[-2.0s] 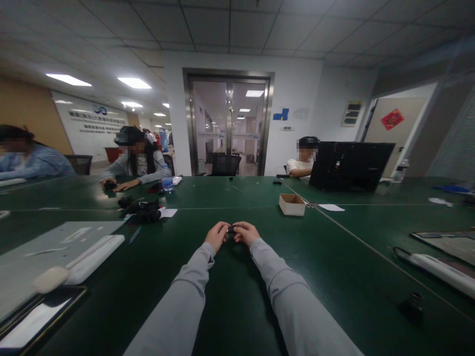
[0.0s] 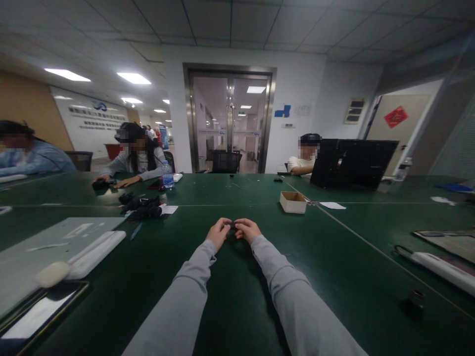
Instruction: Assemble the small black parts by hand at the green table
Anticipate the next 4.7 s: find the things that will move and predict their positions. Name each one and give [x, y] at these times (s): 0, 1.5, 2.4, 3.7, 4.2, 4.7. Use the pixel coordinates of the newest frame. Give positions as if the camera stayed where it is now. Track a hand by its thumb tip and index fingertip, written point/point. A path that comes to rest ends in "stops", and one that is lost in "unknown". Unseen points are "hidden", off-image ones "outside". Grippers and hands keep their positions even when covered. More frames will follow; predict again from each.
left hand: [229, 227]/[231, 223] [230, 224]/[228, 226] [229, 225]/[229, 232] stops

